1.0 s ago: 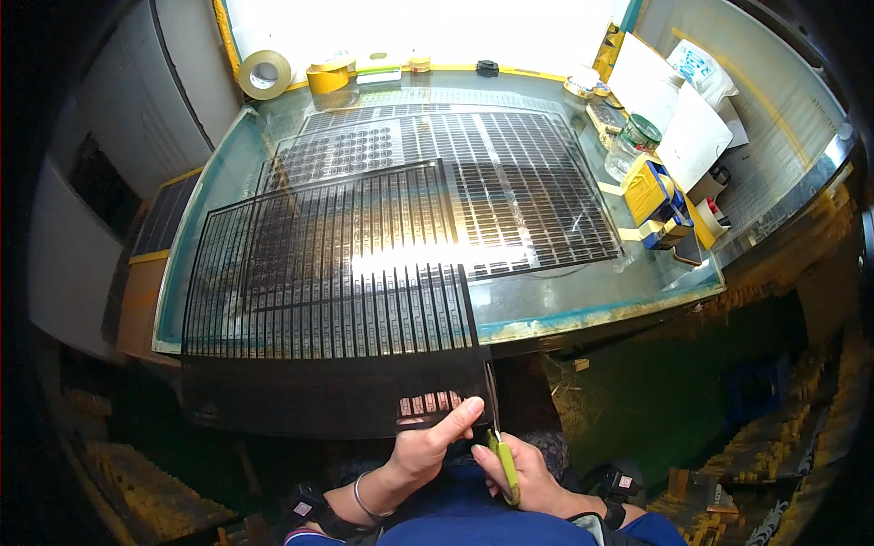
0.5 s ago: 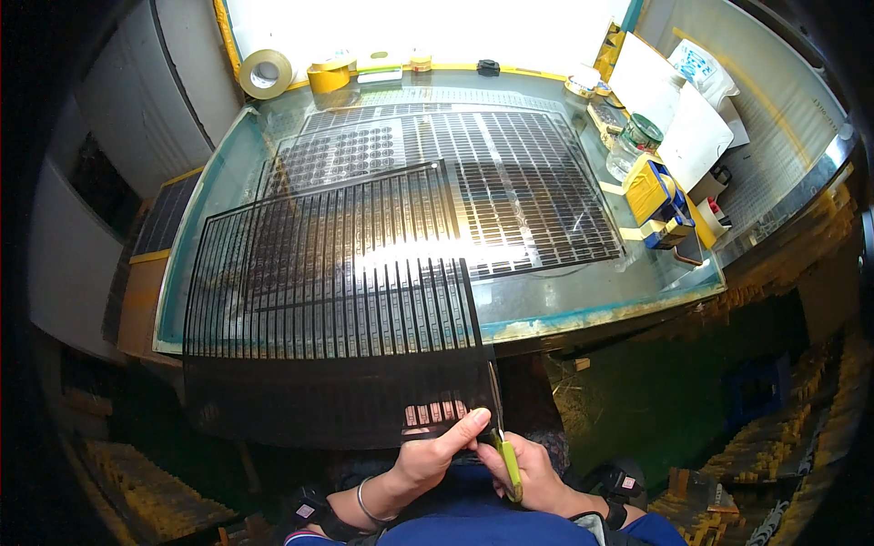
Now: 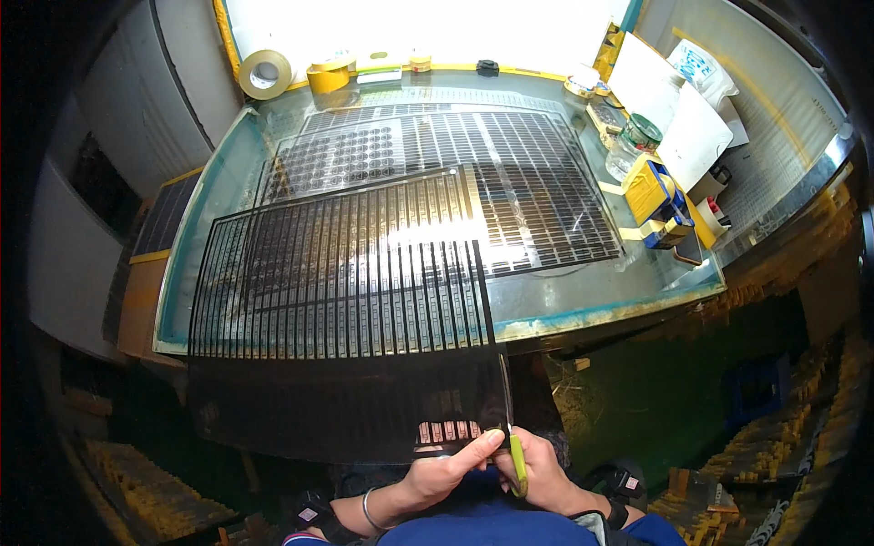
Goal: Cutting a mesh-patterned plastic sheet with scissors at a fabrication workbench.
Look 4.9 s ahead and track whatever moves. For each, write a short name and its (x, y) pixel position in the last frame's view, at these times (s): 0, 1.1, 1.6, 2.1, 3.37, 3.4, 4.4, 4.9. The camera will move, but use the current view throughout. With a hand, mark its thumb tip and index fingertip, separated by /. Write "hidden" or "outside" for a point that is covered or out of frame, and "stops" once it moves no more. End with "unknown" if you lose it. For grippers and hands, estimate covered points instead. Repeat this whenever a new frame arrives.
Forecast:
black striped transparent plastic sheet: (347, 303) (363, 323) (367, 323) (358, 313) (368, 326) (368, 326) (393, 334) (406, 333)
green-handled scissors: (512, 430) (532, 411) (536, 399) (527, 412) (535, 408) (535, 408) (565, 369) (582, 350)
left hand: (496, 436)/(496, 448) (522, 468)/(519, 484) (516, 464)/(517, 483) (504, 453)/(503, 470) (519, 470)/(520, 484) (519, 471)/(520, 485) (534, 487)/(532, 511) (533, 495)/(540, 507)
right hand: (492, 456)/(492, 455) (509, 438)/(508, 429) (515, 415)/(511, 414) (513, 427)/(504, 428) (515, 429)/(514, 424) (515, 430)/(513, 423) (541, 387)/(535, 386) (557, 358)/(550, 366)

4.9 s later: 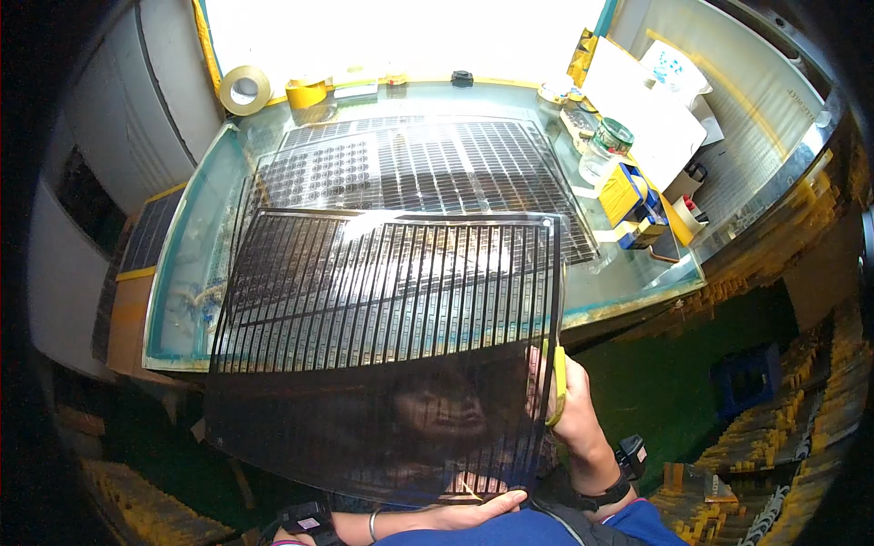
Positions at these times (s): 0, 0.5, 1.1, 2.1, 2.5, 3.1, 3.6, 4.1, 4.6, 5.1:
black striped transparent plastic sheet: (388, 344) (395, 340) (408, 336) (319, 281) (332, 293) (329, 287) (324, 273) (312, 282) (293, 289) (157, 188)
green-handled scissors: (559, 352) (573, 332) (595, 312) (476, 429) (489, 418) (483, 429) (509, 410) (555, 371) (608, 290) (587, 256)
left hand: (521, 496)/(530, 508) (517, 503)/(515, 510) (513, 511)/(507, 518) (441, 367)/(453, 378) (469, 389)/(476, 402) (451, 396)/(457, 411) (433, 421)/(432, 423) (396, 472)/(386, 462) (267, 432)/(252, 398) (143, 392)/(141, 373)
right hand: (535, 361)/(528, 369) (549, 340)/(543, 356) (574, 313)/(562, 327) (454, 445)/(449, 458) (470, 429)/(451, 417) (484, 441)/(456, 452) (505, 419)/(484, 441) (528, 375)/(523, 380) (610, 299)/(624, 303) (601, 274)/(609, 265)

